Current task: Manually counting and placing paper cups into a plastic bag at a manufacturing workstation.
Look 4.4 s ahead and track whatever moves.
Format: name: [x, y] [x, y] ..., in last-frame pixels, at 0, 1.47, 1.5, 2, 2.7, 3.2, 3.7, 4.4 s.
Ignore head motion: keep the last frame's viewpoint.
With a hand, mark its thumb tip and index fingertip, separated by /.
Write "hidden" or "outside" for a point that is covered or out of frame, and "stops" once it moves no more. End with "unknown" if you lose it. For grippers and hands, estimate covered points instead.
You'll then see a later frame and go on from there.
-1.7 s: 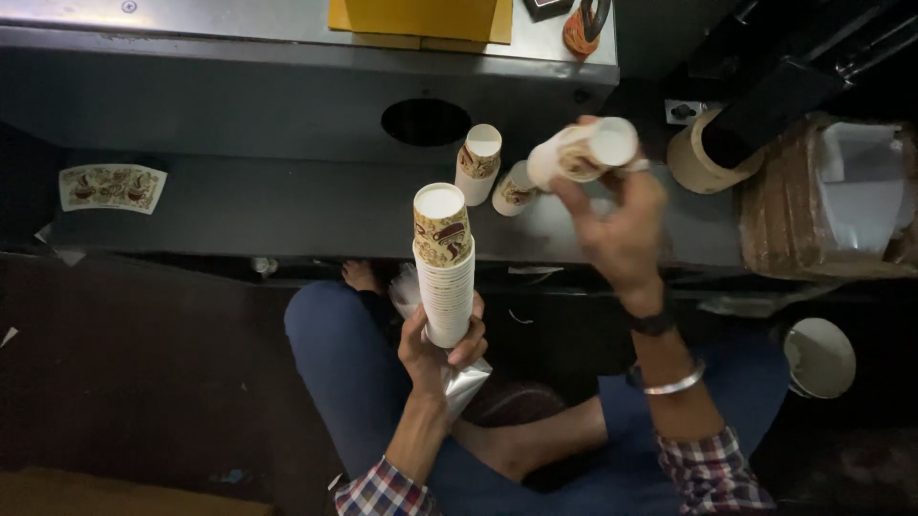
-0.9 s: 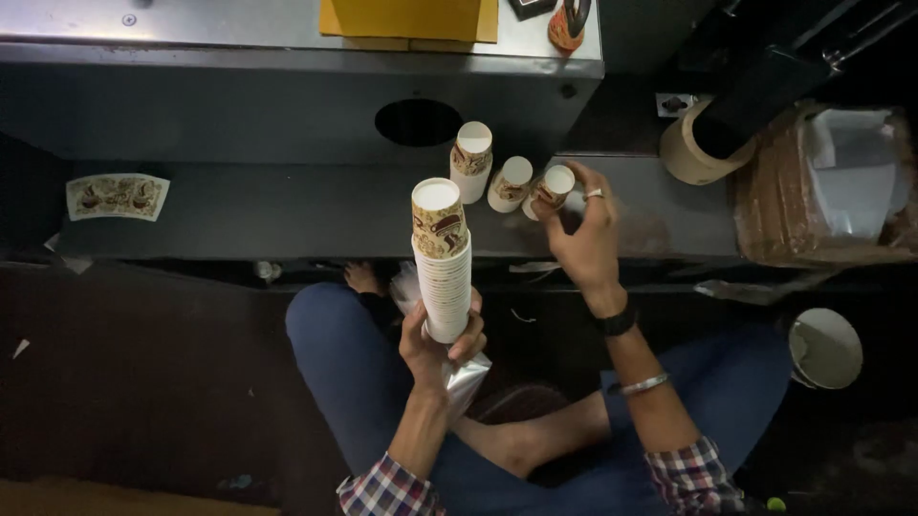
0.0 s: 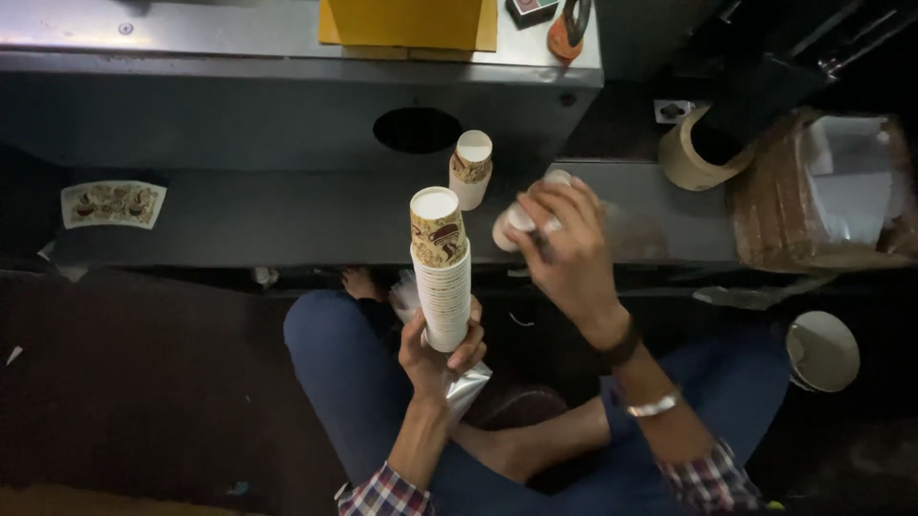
stack of printed paper cups: [528, 215] [544, 181] [538, 179] [521, 171] stops
stack of printed paper cups: [440, 262] [461, 264] [461, 264] [471, 265] [592, 264] [566, 190] [558, 179] [563, 181]
bundle of clear plastic bags: [460, 381] [473, 383] [473, 382] [471, 382] [492, 358] stops
left hand: [417, 310]/[471, 316] [434, 312]/[486, 318] [434, 312]/[487, 319] [439, 313]/[486, 313] [499, 308]/[528, 309] [485, 305]/[518, 323] [484, 308]/[517, 329] [480, 302]/[524, 304]
right hand: [510, 234]/[522, 199] [519, 205]/[549, 170] [512, 205]/[542, 173] [527, 230]/[548, 196] [556, 301]/[564, 266] [542, 215]/[573, 187] [545, 190]/[585, 138] [515, 339]/[525, 281]

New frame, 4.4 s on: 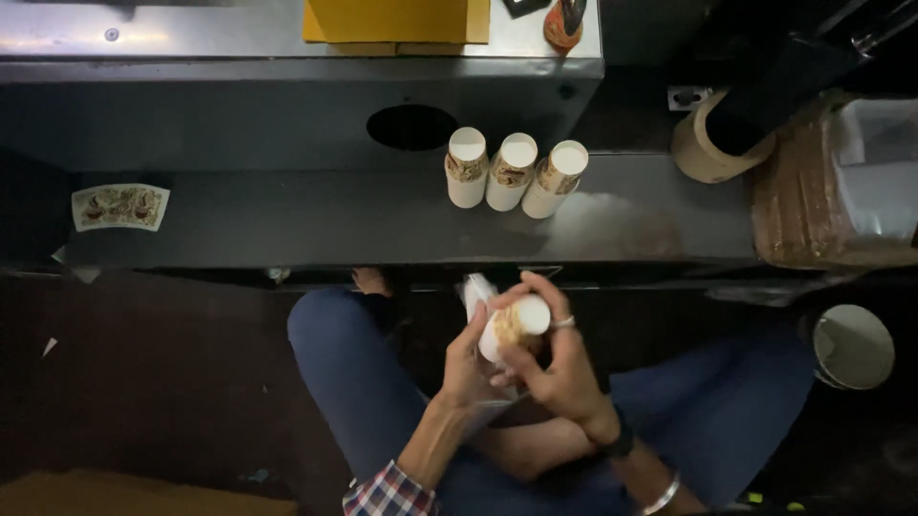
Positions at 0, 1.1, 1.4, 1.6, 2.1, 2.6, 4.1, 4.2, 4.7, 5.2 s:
short stack of printed paper cups: [514, 327] [613, 96] [609, 119] stops
bundle of clear plastic bags: [482, 358] [472, 337] [476, 337] [469, 330] [467, 332] [515, 336] [507, 359] [502, 354] [499, 348] [521, 416]
clear plastic bag: hidden hidden hidden hidden hidden hidden [610, 364] [607, 372] [541, 367] [532, 427]
left hand: [475, 303]/[521, 303] [494, 309]/[507, 304] [495, 309]/[507, 304] [490, 305]/[501, 299] [489, 302]/[497, 300] [520, 346]/[498, 278] [529, 325]/[538, 328] [534, 329]/[542, 331] [528, 335]/[532, 343] [534, 426]/[528, 399]
right hand: [506, 342]/[516, 282] [592, 111]/[624, 70] [593, 150]/[649, 106] [598, 179]/[647, 121] [525, 198]/[576, 144] [537, 354]/[545, 316] [621, 339]/[608, 332] [613, 348]/[603, 330] [573, 332]/[553, 331] [538, 434]/[532, 425]

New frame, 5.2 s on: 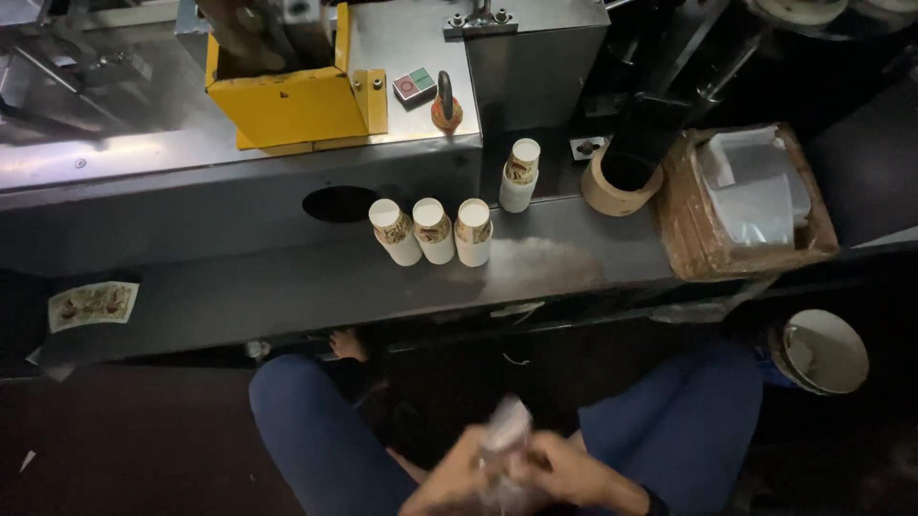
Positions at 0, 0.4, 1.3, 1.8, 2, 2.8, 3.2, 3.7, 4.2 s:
stack of printed paper cups: [473, 232] [473, 232] [493, 498] [520, 459] [484, 473] [521, 367] hidden hidden hidden
bundle of clear plastic bags: [499, 451] [442, 335] [486, 404] [467, 412] [469, 404] [404, 367] [407, 361] [485, 396] [481, 400]
clear plastic bag: [511, 462] [491, 380] [505, 473] [519, 453] [486, 466] [521, 370] hidden hidden hidden
left hand: [510, 460]/[506, 435] [490, 330]/[490, 328] [516, 415]/[515, 419] [494, 416]/[506, 416] [493, 413]/[505, 409] [429, 338]/[435, 343] [432, 352]/[439, 353] [504, 399]/[530, 399] [500, 400]/[527, 401]
right hand: [515, 467]/[512, 460] [519, 320]/[511, 308] [534, 470]/[513, 457] [517, 385]/[507, 361] [505, 415]/[493, 388] [531, 383]/[523, 380] [458, 433]/[457, 412] [506, 412]/[499, 400] [500, 422]/[491, 401]

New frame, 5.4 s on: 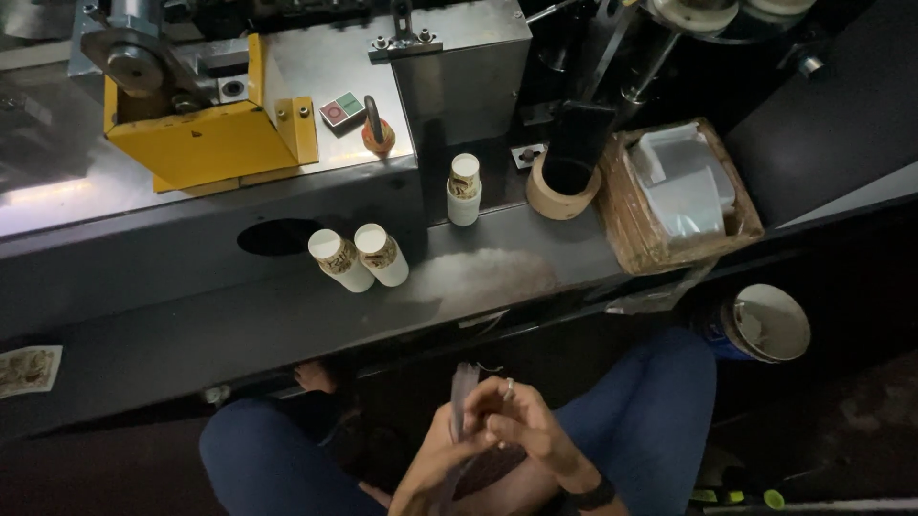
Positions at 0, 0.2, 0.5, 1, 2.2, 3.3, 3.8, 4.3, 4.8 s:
left hand: [493, 433]/[500, 409] [492, 440]/[497, 408] [499, 444]/[500, 405] [494, 417]/[502, 410] [501, 429]/[501, 413] [501, 433]/[502, 412] [501, 437]/[499, 413] [474, 408]/[457, 361] [477, 403]/[483, 418]
right hand: [495, 418]/[472, 404] [492, 433]/[469, 415] [486, 447]/[461, 428] [477, 451]/[454, 426] [477, 460]/[451, 424] [497, 470]/[463, 434] [515, 460]/[479, 428] [472, 408]/[471, 402] [503, 389]/[504, 394]

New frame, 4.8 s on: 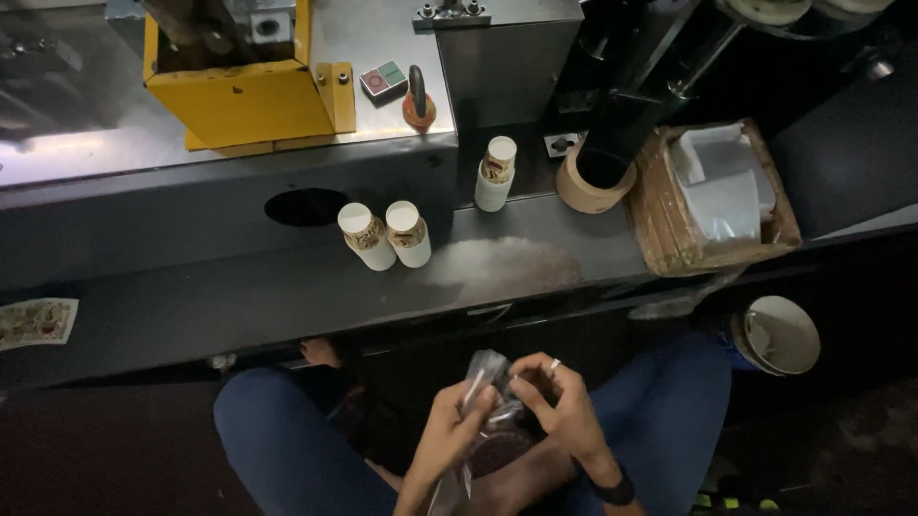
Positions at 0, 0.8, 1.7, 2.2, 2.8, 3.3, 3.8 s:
stack of printed paper cups: [407, 234] [407, 234] [407, 234] [454, 402] [519, 427] [478, 453] [487, 452]
bundle of clear plastic bags: [476, 401] [457, 417] [378, 300] [430, 362] [483, 377] [481, 374] [483, 383]
clear plastic bag: [505, 407] [492, 438] [461, 277] [448, 413] [518, 421] [477, 451] [486, 453]
left hand: [491, 391]/[495, 407] [482, 419]/[488, 429] [386, 261]/[401, 248] [443, 346]/[460, 342] [519, 383]/[521, 373] [509, 379]/[520, 377] [514, 388]/[506, 380]
right hand: [518, 380]/[519, 384] [523, 381]/[510, 395] [415, 208]/[416, 193] [482, 349]/[470, 349] [556, 335]/[535, 336] [519, 391]/[504, 369] [518, 413]/[518, 411]

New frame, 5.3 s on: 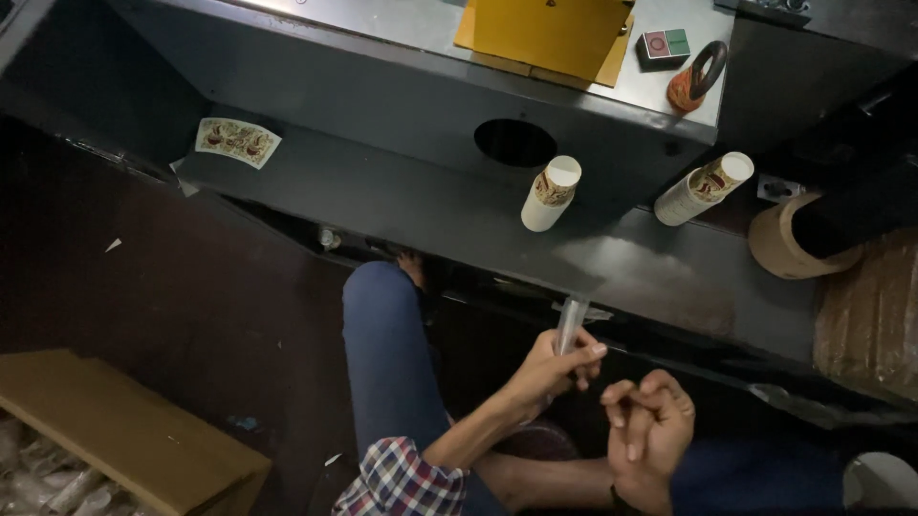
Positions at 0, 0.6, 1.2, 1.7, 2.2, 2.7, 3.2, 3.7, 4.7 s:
bundle of clear plastic bags: [565, 341] [586, 369] [585, 363] [589, 369] [590, 367] [584, 376] [575, 369] [579, 372] [588, 377]
left hand: [601, 349]/[596, 356] [618, 394]/[616, 388] [613, 390]/[611, 387] [602, 402]/[604, 398] [613, 391]/[606, 394] [605, 404]/[607, 407] [603, 400]/[608, 393] [601, 404]/[595, 404] [614, 413]/[617, 411]
right hand: [653, 384]/[640, 388] [653, 360]/[639, 347] [619, 367]/[607, 359] [598, 377]/[588, 366] [598, 384]/[587, 371] [595, 386]/[590, 363] [595, 393]/[586, 366] [605, 401]/[594, 374] [615, 409]/[602, 376]

